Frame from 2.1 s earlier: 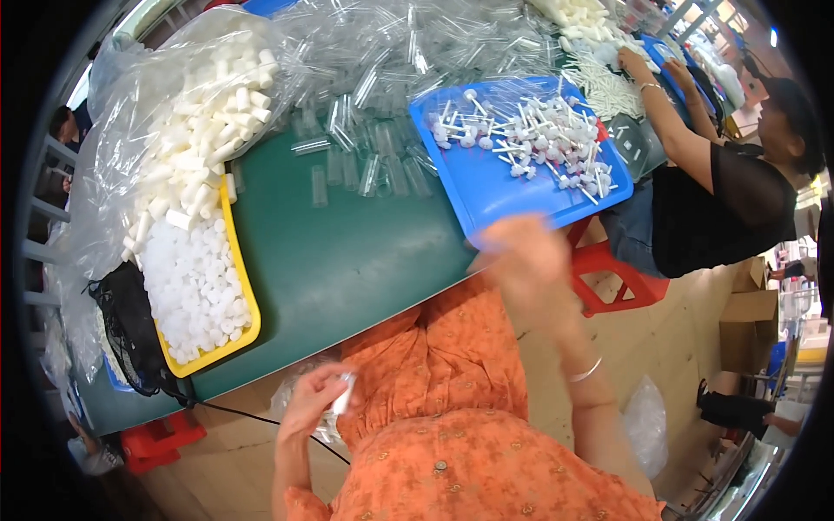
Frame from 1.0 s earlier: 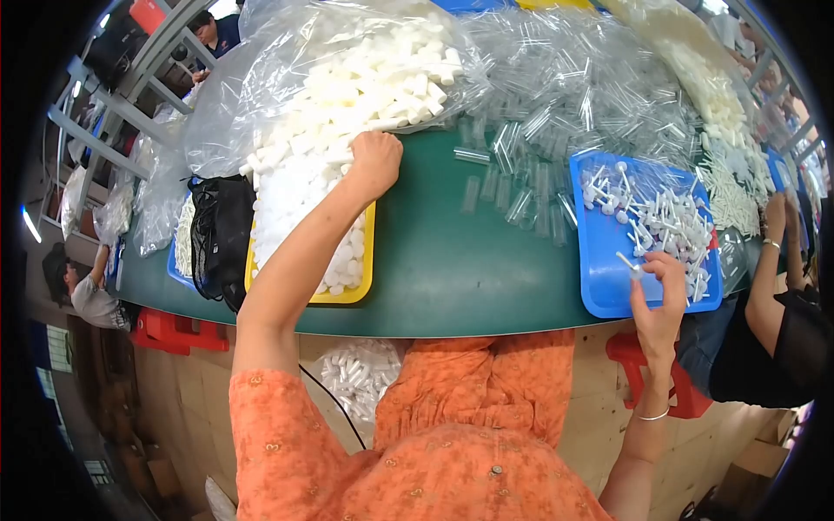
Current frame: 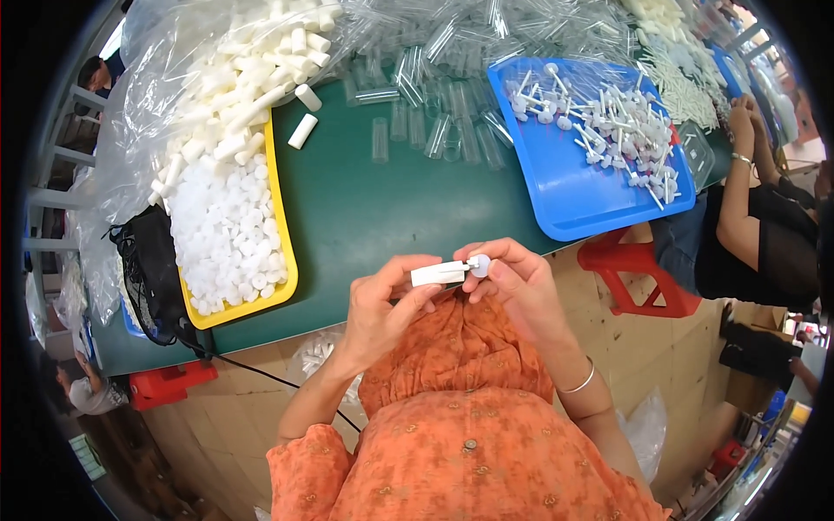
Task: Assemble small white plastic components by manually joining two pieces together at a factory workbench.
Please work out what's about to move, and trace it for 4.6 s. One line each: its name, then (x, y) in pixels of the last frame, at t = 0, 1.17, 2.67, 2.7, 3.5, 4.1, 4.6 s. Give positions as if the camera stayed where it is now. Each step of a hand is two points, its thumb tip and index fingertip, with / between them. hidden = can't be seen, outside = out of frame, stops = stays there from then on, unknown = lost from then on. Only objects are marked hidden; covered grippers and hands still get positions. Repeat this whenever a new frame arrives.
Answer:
white cylinder: (437, 275) (439, 260) (444, 304) (443, 305) (467, 291) (485, 308) (477, 305)
white cap with stem: (474, 266) hidden (464, 299) (461, 301) (474, 282) (485, 286) (474, 284)
clear plastic tube: hidden hidden (437, 307) (435, 308) (466, 294) (485, 310) (477, 307)
left hand: (430, 284)/(432, 259) (414, 274)/(430, 236) (448, 311)/(454, 297) (446, 312)/(452, 301) (470, 294)/(476, 292) (475, 290)/(494, 287) (463, 286)/(483, 296)
right hand: (490, 262)/(474, 256) (457, 273)/(459, 262) (474, 308)/(472, 285) (472, 310)/(469, 290) (477, 310)/(462, 301) (498, 287)/(477, 307) (484, 287)/(469, 303)

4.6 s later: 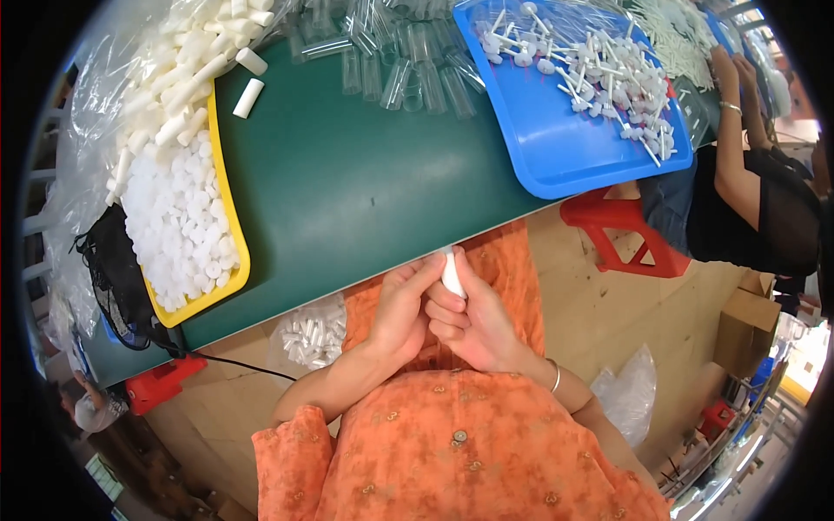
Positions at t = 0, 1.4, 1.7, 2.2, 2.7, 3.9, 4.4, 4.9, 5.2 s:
white cylinder: (452, 275) (441, 321) (447, 329) hidden hidden hidden hidden hidden hidden
white cap with stem: (448, 251) (436, 291) (444, 302) hidden hidden hidden hidden hidden hidden
clear plastic tube: (452, 277) (442, 325) (448, 333) hidden hidden hidden hidden hidden hidden
white cylinder: (248, 98) (248, 98) (248, 98) (248, 98) (244, 96) (418, 275) (421, 284) (405, 277) (419, 233)
white cap with stem: hidden hidden hidden hidden (601, 144) (433, 246) (447, 280) (440, 269) (460, 253)
left hand: (435, 254)/(458, 264) (436, 308)/(451, 298) (441, 313)/(455, 308) (305, 355)/(296, 345) (243, 105)/(238, 107) (398, 302)/(404, 266) (387, 292)/(403, 269) (405, 284)/(414, 257) (391, 196)/(402, 172)
right hand: (460, 253)/(443, 273) (448, 339)/(449, 290) (444, 344)/(449, 296) (591, 128)/(603, 119) (603, 140)/(612, 130) (458, 245)/(447, 236) (473, 253)/(457, 250) (432, 276)/(443, 255) (439, 245)/(437, 232)

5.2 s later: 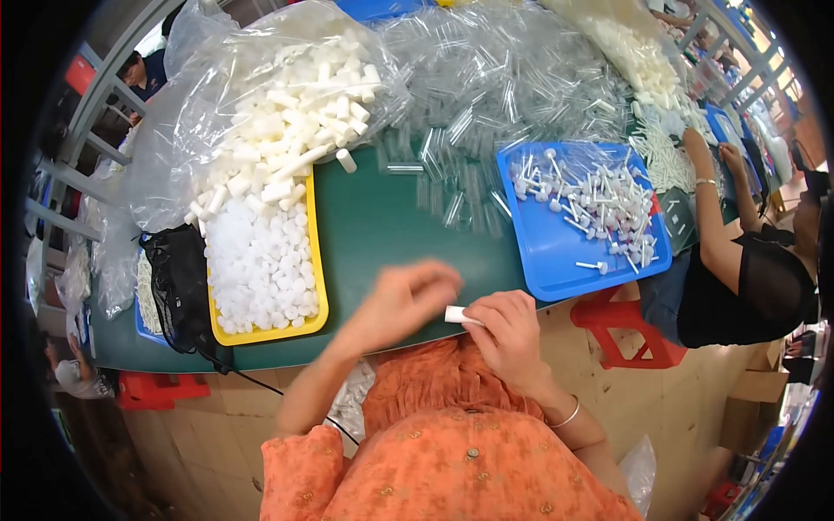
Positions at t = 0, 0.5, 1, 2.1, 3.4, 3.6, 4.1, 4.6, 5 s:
white cylinder: (457, 314) (488, 306) (479, 326) (457, 373) (476, 349) (473, 347) (462, 374) (469, 378) hidden
white cap with stem: (482, 331) (507, 314) (503, 329) (461, 369) (471, 333) (469, 330) (460, 350) (465, 359) hidden
clear plastic tube: (405, 168) (425, 239) (451, 329) (450, 374) (475, 351) (472, 349) (461, 376) (466, 382) hidden
left hand: (441, 287)/(450, 272) (399, 184)/(401, 170) (445, 335)/(458, 311) (453, 373)/(455, 370) (461, 332)/(478, 332) (458, 331)/(475, 334) (452, 356)/(466, 351) (456, 360)/(468, 363) (345, 394)/(341, 389)
right hand: (468, 325)/(469, 315) (490, 315)/(489, 298) (489, 334)/(483, 316) (468, 373)/(470, 365) (483, 336)/(465, 350) (483, 332)/(466, 349) (464, 391)/(475, 343) (465, 387)/(470, 349) (603, 270)/(607, 256)

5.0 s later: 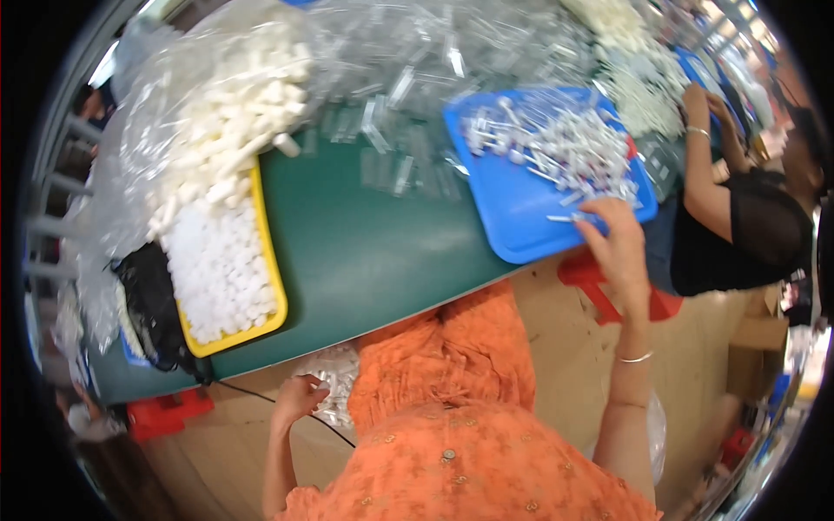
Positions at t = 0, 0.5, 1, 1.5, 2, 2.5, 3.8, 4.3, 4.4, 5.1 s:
white cylinder: (287, 145) (285, 150) (382, 281) (418, 306) (404, 308) (406, 285) (423, 326) (430, 341) (437, 353) (449, 325)
white cap with stem: (571, 218) (572, 207) (450, 278) (444, 296) (423, 316) hidden (435, 322) (436, 338) (438, 338) (446, 306)
clear plastic tube: hidden hidden hidden hidden hidden hidden (416, 328) (425, 344) (437, 358) (449, 329)
left hand: (329, 387)/(325, 382) (269, 159)/(282, 136) (365, 292)/(367, 271) (400, 316)/(406, 296) (397, 312)/(411, 301) (337, 171)/(333, 169) (419, 329)/(427, 318) (433, 348)/(434, 344) (440, 347)/(443, 344) (436, 309)/(455, 307)
right hand: (581, 227)/(584, 211) (577, 215)/(576, 210) (464, 283)/(453, 262) (452, 299)/(440, 282) (431, 325)/(427, 307) (424, 293)/(426, 287) (442, 327)/(442, 316) (441, 344)/(444, 335) (448, 343)/(449, 333) (462, 314)/(442, 332)

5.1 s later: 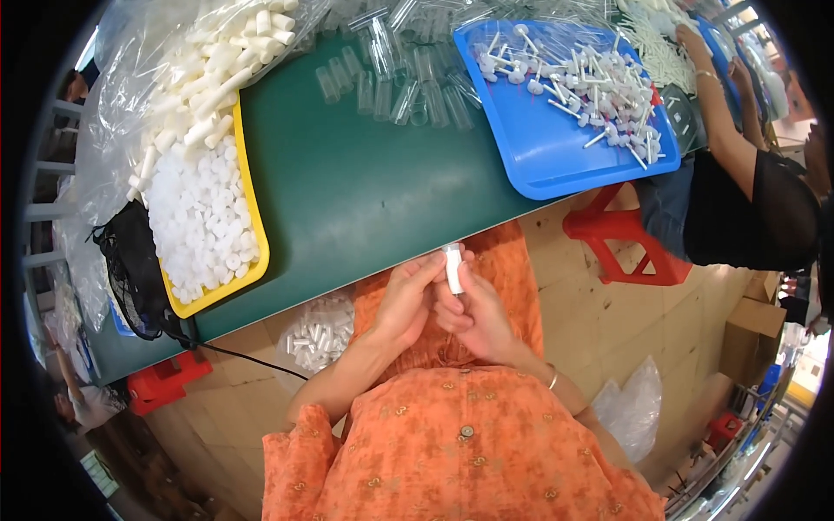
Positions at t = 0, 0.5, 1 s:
white cylinder: (455, 271) (444, 281) (435, 299)
white cap with stem: (452, 249) (438, 260) (432, 273)
clear plastic tube: (455, 275) (445, 285) (435, 303)
left hand: (441, 251)/(461, 250) (428, 262)/(449, 254) (420, 276)/(446, 276)
right hand: (470, 259)/(446, 279) (450, 291)/(449, 270) (439, 318)/(439, 265)

